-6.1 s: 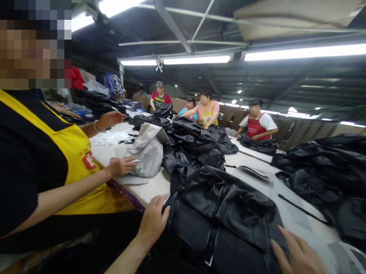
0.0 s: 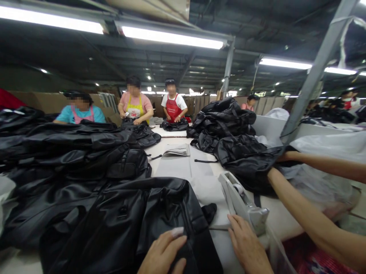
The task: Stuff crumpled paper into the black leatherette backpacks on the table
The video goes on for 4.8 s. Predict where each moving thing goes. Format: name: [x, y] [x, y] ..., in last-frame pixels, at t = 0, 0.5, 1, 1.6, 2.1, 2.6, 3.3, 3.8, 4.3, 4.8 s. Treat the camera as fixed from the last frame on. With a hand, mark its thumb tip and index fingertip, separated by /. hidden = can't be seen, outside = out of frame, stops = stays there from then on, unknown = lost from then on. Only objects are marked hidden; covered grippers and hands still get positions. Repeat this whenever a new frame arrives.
black leatherette backpack: [132, 227] [132, 227] [122, 230] [111, 230] [109, 219] [111, 223] [108, 232] [98, 247] [97, 243] [99, 237]
large off-white paper sheet: [206, 186] [206, 186] [212, 189] [201, 169] [194, 166] [190, 160] [181, 159] [197, 178] stops
light grey paper sheet: hidden hidden [214, 211] [214, 211] [214, 211] [214, 211] [214, 211] [185, 231] [167, 252] hidden
right hand: [233, 228]/[228, 217] [232, 226]/[228, 229] [227, 193]/[226, 195] [232, 149]/[230, 150] [216, 140]/[218, 138] [206, 155]/[206, 152] [196, 166]/[198, 164] [199, 207]/[201, 213] unknown

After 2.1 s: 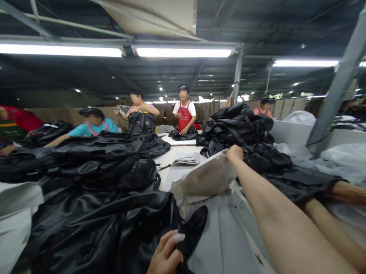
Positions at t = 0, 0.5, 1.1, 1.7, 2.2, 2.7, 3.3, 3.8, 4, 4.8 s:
black leatherette backpack: [114, 236] [116, 240] [112, 251] [101, 270] [100, 266] [102, 259] [105, 251] [113, 255] [106, 259] [116, 259]
large off-white paper sheet: [203, 181] [198, 175] [188, 176] [204, 204] stops
light grey paper sheet: [220, 236] [220, 236] [220, 236] outside hidden hidden hidden hidden hidden hidden
left hand: [172, 254]/[179, 263] [170, 255]/[181, 261] [167, 262]/[181, 263] [164, 259]/[172, 271] [167, 243]/[173, 254] unknown
right hand: [227, 150]/[230, 148] [217, 166]/[217, 163] [206, 179]/[208, 177] [210, 229]/[213, 237] unknown

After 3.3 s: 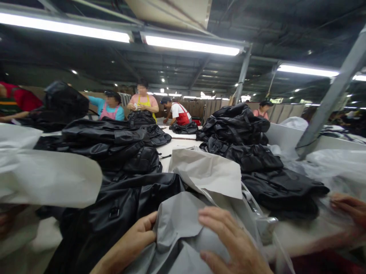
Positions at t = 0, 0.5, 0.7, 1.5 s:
black leatherette backpack: [123, 213] [127, 220] [120, 224] [125, 227]
left hand: [165, 239]/[175, 216] outside/[151, 254] outside/[142, 256] outside
right hand: [219, 243]/[207, 214] [169, 261]/[157, 252] [165, 257]/[154, 254] outside/[140, 233]

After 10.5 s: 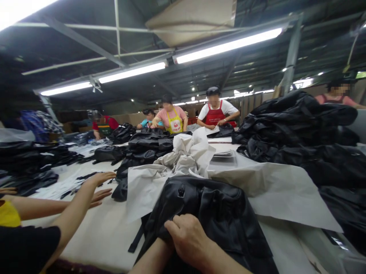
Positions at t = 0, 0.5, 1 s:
right hand: [174, 232]/[169, 234] [177, 235]/[170, 235] [187, 237]/[176, 221]

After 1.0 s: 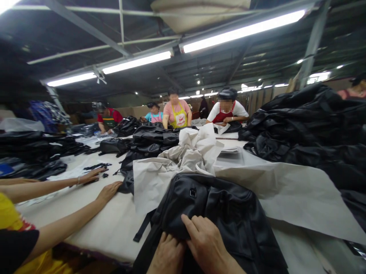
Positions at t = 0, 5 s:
black leatherette backpack: [214, 217] [143, 265]
large off-white paper sheet: [292, 195] [202, 231]
left hand: [184, 247]/[188, 239] outside/[221, 262]
right hand: [192, 234]/[181, 217] [206, 262]/[203, 222]

